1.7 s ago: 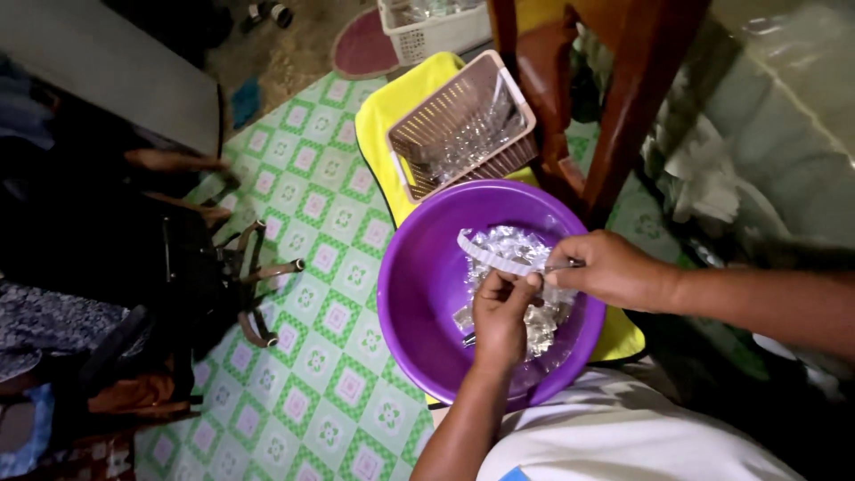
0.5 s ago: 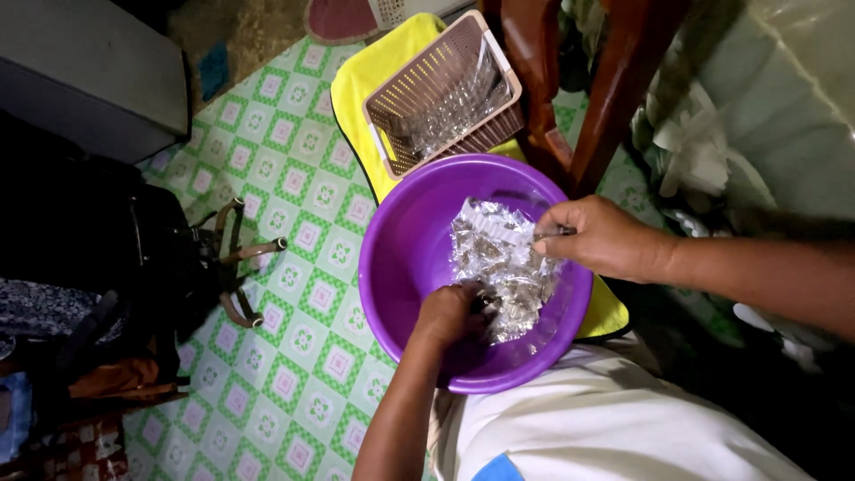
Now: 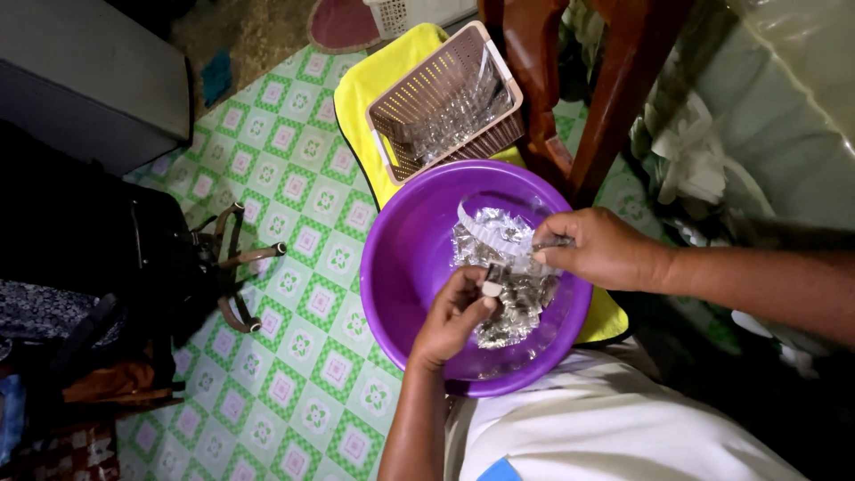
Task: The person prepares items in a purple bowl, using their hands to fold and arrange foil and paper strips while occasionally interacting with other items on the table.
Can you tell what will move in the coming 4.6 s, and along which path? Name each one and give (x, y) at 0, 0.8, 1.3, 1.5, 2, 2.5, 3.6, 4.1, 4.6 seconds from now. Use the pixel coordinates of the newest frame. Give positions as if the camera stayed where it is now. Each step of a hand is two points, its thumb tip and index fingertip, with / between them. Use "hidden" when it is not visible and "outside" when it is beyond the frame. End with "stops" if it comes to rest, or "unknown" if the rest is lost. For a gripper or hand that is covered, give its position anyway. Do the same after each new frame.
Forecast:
white paper strip with attached packets: (496, 240) (473, 245) (463, 253) (459, 256) (461, 250) (466, 253) (483, 251) (491, 219) (513, 200)
small metal stapler: (493, 283) (504, 275) (501, 276) (498, 276) (499, 273) (503, 281) (495, 276) (466, 289) hidden
left hand: (496, 304)/(493, 282) (523, 289)/(500, 273) (525, 288)/(508, 268) (523, 288)/(509, 269) (515, 287)/(501, 274) (523, 289)/(508, 276) (521, 292)/(501, 275) (500, 291)/(483, 265) (455, 299)/(449, 288)
right hand: (539, 256)/(532, 249) (533, 264)/(523, 256) (533, 267)/(522, 261) (531, 270)/(521, 262) (530, 271)/(523, 260) (522, 286)/(507, 256) (532, 264)/(505, 232) (543, 246)/(539, 235) (560, 222)/(560, 219)

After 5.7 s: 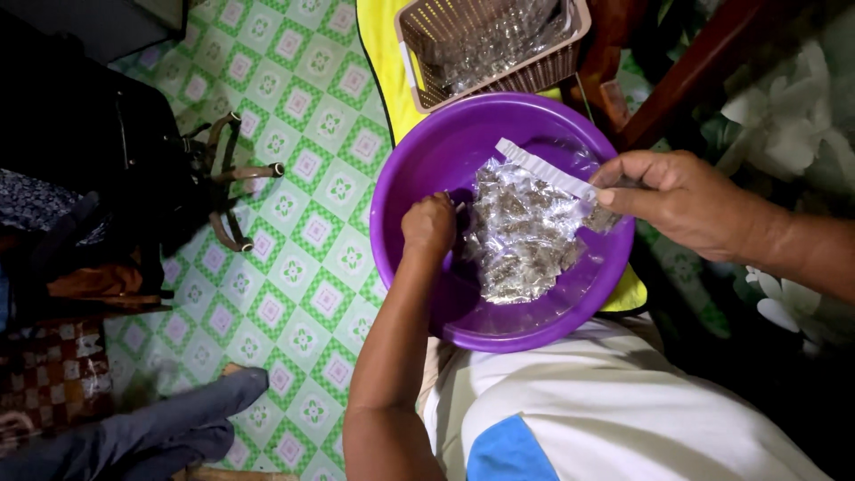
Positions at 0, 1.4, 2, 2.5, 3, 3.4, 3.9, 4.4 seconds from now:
white paper strip with attached packets: (550, 174) (551, 175) (542, 175) (546, 189) (556, 195) (538, 190) (555, 174) (545, 181)
small clear plastic packet: hidden hidden (467, 262) (499, 252) (558, 231) (558, 224) (548, 212) (559, 227)
left hand: (442, 208)/(440, 209) (458, 246)/(464, 237) (469, 254)/(464, 246) (493, 237)/(484, 234) (550, 220)/(545, 222) (546, 242)/(546, 219) (523, 227)/(522, 227) (538, 251)/(535, 250)
right hand: (601, 199)/(589, 193) (595, 200)/(583, 193) (592, 201)/(577, 193) (592, 209)/(565, 214) (580, 237)/(584, 232) (584, 228)/(580, 218) (585, 214)/(574, 197) (592, 226)/(570, 209)

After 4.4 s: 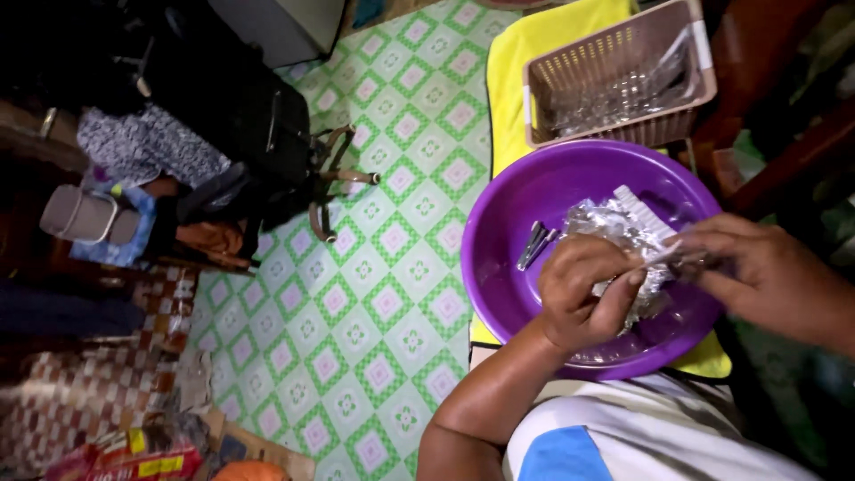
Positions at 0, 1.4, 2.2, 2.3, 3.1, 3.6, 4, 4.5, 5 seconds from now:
white paper strip with attached packets: (647, 222) (622, 200) (617, 199) (619, 202) (636, 210) (616, 202) (615, 205) (618, 200) (610, 197)
small clear plastic packet: (657, 259) (645, 237) (688, 237) (681, 234) (673, 247) (671, 250) (668, 249) (661, 246) (673, 256)
left hand: (639, 266)/(637, 264) (612, 233)/(607, 228) (680, 241)/(680, 251) (664, 241)/(665, 242) (654, 247)/(647, 234) (653, 238)/(647, 247) (643, 234)/(640, 241) (629, 228)/(629, 233) (654, 239)/(651, 249)
right hand: (687, 273)/(667, 252) (688, 250)/(667, 217) (704, 258)/(668, 205) (704, 256)/(670, 203) (689, 253)/(660, 217) (692, 254)/(665, 210) (694, 249)/(664, 204) (687, 250)/(661, 208) (668, 257)/(660, 236)

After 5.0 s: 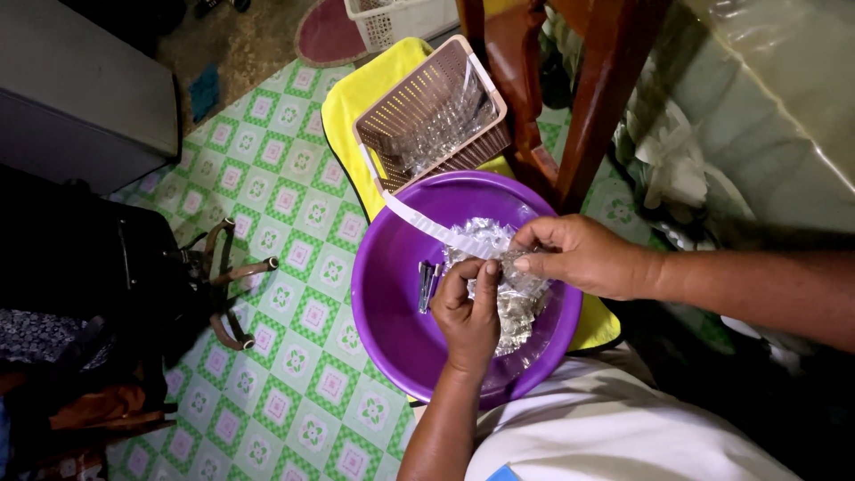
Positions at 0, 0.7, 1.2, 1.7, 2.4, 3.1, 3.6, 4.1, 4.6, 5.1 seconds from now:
white paper strip with attached packets: (448, 235) (460, 235) (436, 233) (447, 238) (464, 232) (481, 216) (480, 222) (485, 224) (485, 222) (498, 225)
small clear plastic packet: (518, 267) (518, 269) (515, 267) (523, 264) (522, 258) (521, 235) hidden hidden hidden hidden
left hand: (494, 262)/(496, 270) (498, 261)/(498, 268) (493, 261)/(494, 270) (496, 266)/(496, 276) (507, 276)/(504, 263) (454, 287)/(442, 265) (455, 288)/(447, 271) (374, 172)/(368, 137) (373, 16)/outside (353, 9)/outside
right hand: (517, 267)/(505, 251) (522, 261)/(509, 253) (518, 269)/(506, 252) (520, 259)/(519, 256) (524, 249)/(517, 250) (522, 235)/(516, 232) (522, 235)/(520, 238) (521, 240)/(520, 234) (525, 236)/(519, 231) (534, 240)/(530, 238)

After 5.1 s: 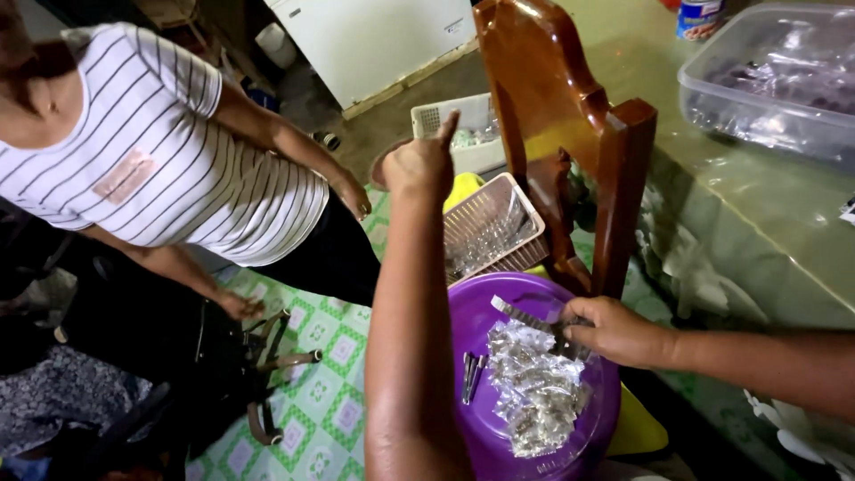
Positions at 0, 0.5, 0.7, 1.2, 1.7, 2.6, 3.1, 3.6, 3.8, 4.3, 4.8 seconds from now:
small metal stapler: (472, 377) (472, 377) (472, 377) (472, 377) (472, 370) (474, 359) (478, 365) (506, 377) (509, 375) stops
left hand: (432, 164)/(455, 118) (464, 201)/(483, 157) (474, 254)/(483, 216) (486, 383)/(485, 372) (481, 366)/(465, 355) (482, 372)/(460, 360) (481, 367)/(476, 348) (515, 380)/(514, 365) (516, 382)/(514, 366) (518, 381)/(518, 363) (517, 382)/(518, 355)

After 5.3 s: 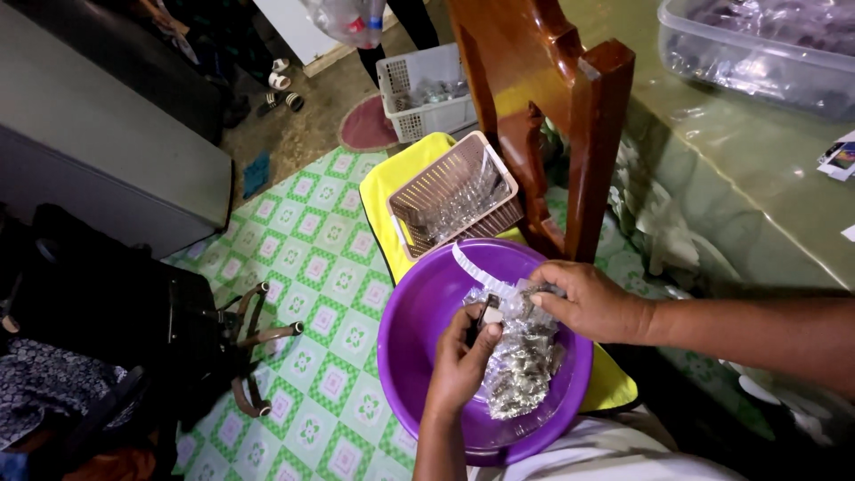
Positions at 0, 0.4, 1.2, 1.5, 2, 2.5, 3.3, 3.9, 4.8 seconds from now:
white paper strip with attached packets: (486, 279) (479, 282) (448, 279) (447, 279) (454, 281) (463, 294) (493, 277) (492, 279) (494, 269)
small metal stapler: (488, 318) (502, 313) (502, 314) (505, 319) (509, 325) (504, 318) (459, 330) hidden hidden
left hand: (498, 325)/(498, 319) (514, 320)/(506, 314) (512, 321)/(502, 321) (517, 325)/(502, 337) (523, 326)/(504, 342) (515, 327)/(501, 331) (447, 342)/(443, 322) (460, 339)/(448, 324) (478, 306)/(485, 292)
right hand: (533, 297)/(527, 292) (535, 303)/(530, 297) (528, 326)/(519, 289) (523, 329)/(512, 298) (524, 329)/(522, 308) (529, 313)/(511, 286) (533, 300)/(529, 295) (531, 302)/(524, 288) (532, 290)/(516, 271)

